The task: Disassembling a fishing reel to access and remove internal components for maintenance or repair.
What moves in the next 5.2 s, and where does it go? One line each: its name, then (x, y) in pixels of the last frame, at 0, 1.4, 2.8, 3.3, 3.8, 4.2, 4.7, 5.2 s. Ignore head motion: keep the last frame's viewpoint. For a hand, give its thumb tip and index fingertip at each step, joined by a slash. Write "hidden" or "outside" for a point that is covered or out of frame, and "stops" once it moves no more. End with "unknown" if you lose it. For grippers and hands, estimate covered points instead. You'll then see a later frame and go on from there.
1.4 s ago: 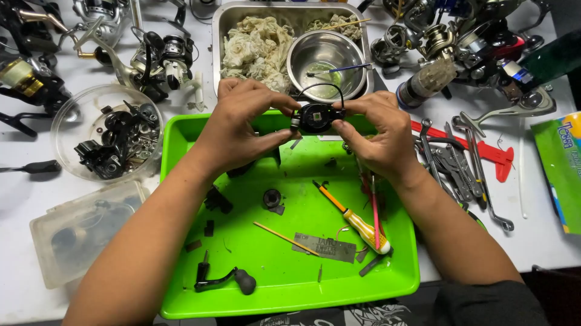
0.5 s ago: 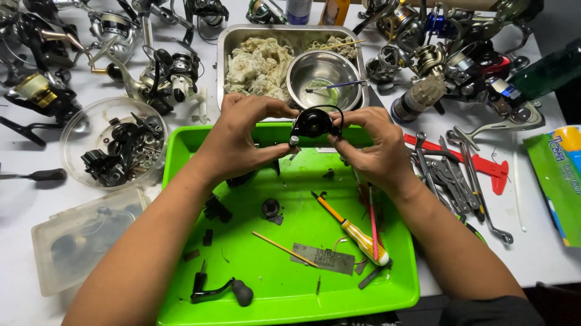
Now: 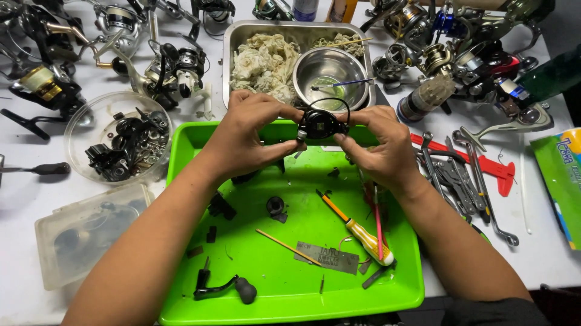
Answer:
black reel rotor with wire bail: (320, 125) (313, 126) (309, 124) (313, 139) (311, 155) stops
small round black reel part: (275, 206) (275, 206) (275, 206) (275, 206) (275, 206) (273, 212) (274, 205) (294, 160)
left hand: (297, 142)/(301, 120) (308, 144)/(292, 111) (294, 135)/(302, 94) (277, 123)/(284, 75) (271, 103)/(278, 80) (272, 104)/(281, 85) (276, 107)/(283, 94) (294, 147)/(306, 137)
right hand: (339, 135)/(340, 120) (341, 131)/(333, 119) (331, 128)/(323, 115) (329, 151)/(327, 137) (332, 162)/(328, 155) (282, 218)/(271, 200) (280, 210)/(280, 193) (297, 165)/(295, 148)

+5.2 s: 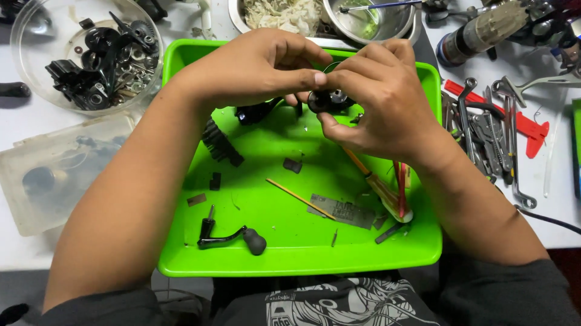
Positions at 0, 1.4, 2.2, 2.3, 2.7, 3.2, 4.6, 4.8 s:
small round black reel part: (319, 100) (312, 61) (299, 66) (299, 65) (294, 57) (303, 73) (311, 100) (311, 99)
left hand: (323, 82)/(335, 71) (313, 68)/(325, 49) (298, 76)/(308, 51) (298, 76)/(305, 51) (296, 68)/(305, 46) (304, 80)/(311, 58) (312, 106)/(318, 91) (311, 105)/(317, 90)
right hand: (321, 107)/(323, 84) (328, 142)/(321, 133) (308, 151)/(317, 153) (310, 151)/(319, 149) (323, 98)/(321, 107) (354, 61)/(357, 53) (325, 89)/(323, 92) (325, 94)/(324, 98)

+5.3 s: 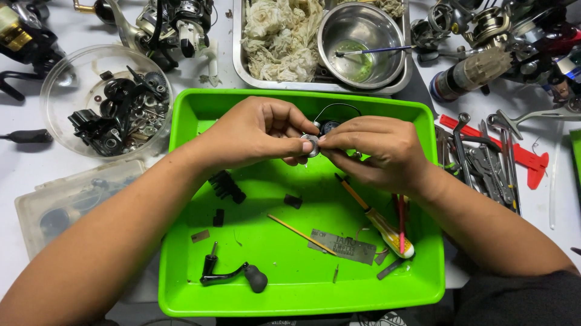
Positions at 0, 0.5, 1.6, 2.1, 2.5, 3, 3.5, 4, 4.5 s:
small round black reel part: (310, 145) (310, 145) (306, 133) (303, 126) (301, 120) (301, 118) (301, 124) stops
yellow screwdriver with orange shaft: (378, 218) (378, 218) (368, 208) (411, 162) (432, 126) (405, 136) (377, 140) stops
left hand: (311, 150)/(317, 134) (311, 151)/(317, 134) (306, 139)/(306, 122) (306, 135)/(305, 116) (302, 130)/(303, 107) (306, 123)/(312, 111) (305, 128)/(309, 117) (306, 130)/(309, 119) (307, 135)/(311, 120)
right hand: (323, 148)/(323, 150) (323, 149)/(322, 148) (376, 223)/(368, 197) (408, 177)/(382, 140) (435, 148)/(407, 98) (400, 149)/(398, 118) (379, 149)/(375, 138) (379, 146)/(377, 136) (382, 146)/(379, 137)

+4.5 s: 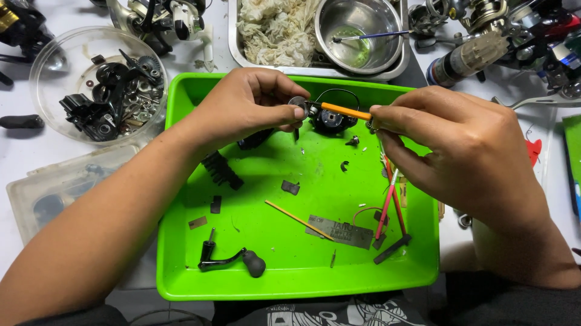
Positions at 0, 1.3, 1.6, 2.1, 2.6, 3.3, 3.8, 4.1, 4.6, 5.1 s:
yellow screwdriver with orange shaft: (373, 118) (381, 122) (378, 120) (376, 119) (376, 122) (387, 121) (377, 122) stops
left hand: (304, 116)/(308, 101) (307, 117)/(308, 96) (305, 114)/(309, 94) (305, 116)/(309, 97) (306, 115)/(310, 96) (297, 94)/(310, 87) (299, 96)/(311, 92) stops

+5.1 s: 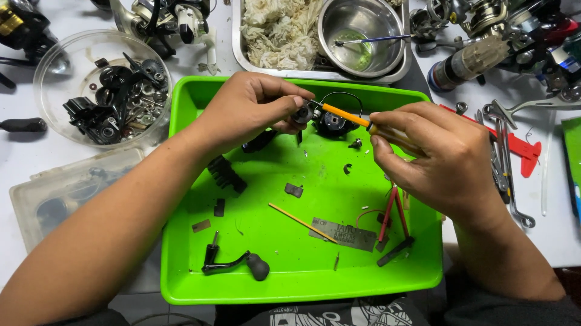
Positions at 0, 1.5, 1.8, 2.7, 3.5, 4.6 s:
small round black reel part: (302, 111) (300, 103) (303, 111) (316, 130) (316, 135) (316, 138)
yellow screwdriver with orange shaft: (378, 128) (367, 179) (360, 194) (334, 231) stops
left hand: (304, 103)/(314, 97) (296, 97)/(309, 92) (300, 106)/(312, 100) (309, 140)/(323, 121) (310, 144)/(325, 129) (310, 141)/(323, 130)
right hand: (376, 131)/(376, 119) (366, 194)/(360, 175) (361, 204)/(359, 193) (320, 135)/(324, 127) (319, 138)/(324, 133) (316, 142)/(319, 135)

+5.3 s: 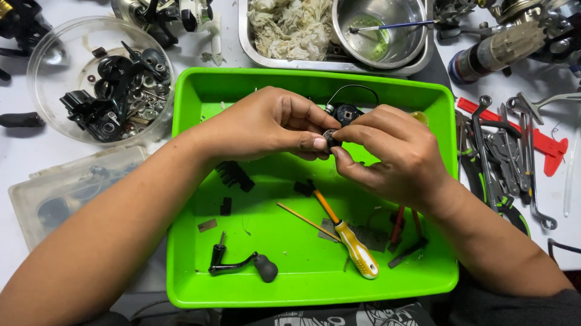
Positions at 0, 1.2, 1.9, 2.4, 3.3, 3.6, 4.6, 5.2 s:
small round black reel part: (331, 139) (325, 133) (315, 102) (316, 105) (318, 112) (320, 114) (321, 151) (323, 146)
left hand: (323, 145)/(339, 132) (322, 135)/(333, 124) (311, 103)/(320, 88) (311, 106)/(322, 91) (314, 113)/(325, 99) (314, 115)/(326, 102) (316, 149)/(338, 117) (317, 147)/(339, 117)
right hand: (334, 143)/(337, 136) (327, 141)/(329, 129) (319, 191)/(304, 177) (311, 185)/(321, 176) (343, 158)/(344, 158) (349, 142)/(349, 142) (336, 138)/(337, 133) (342, 119)/(341, 114)

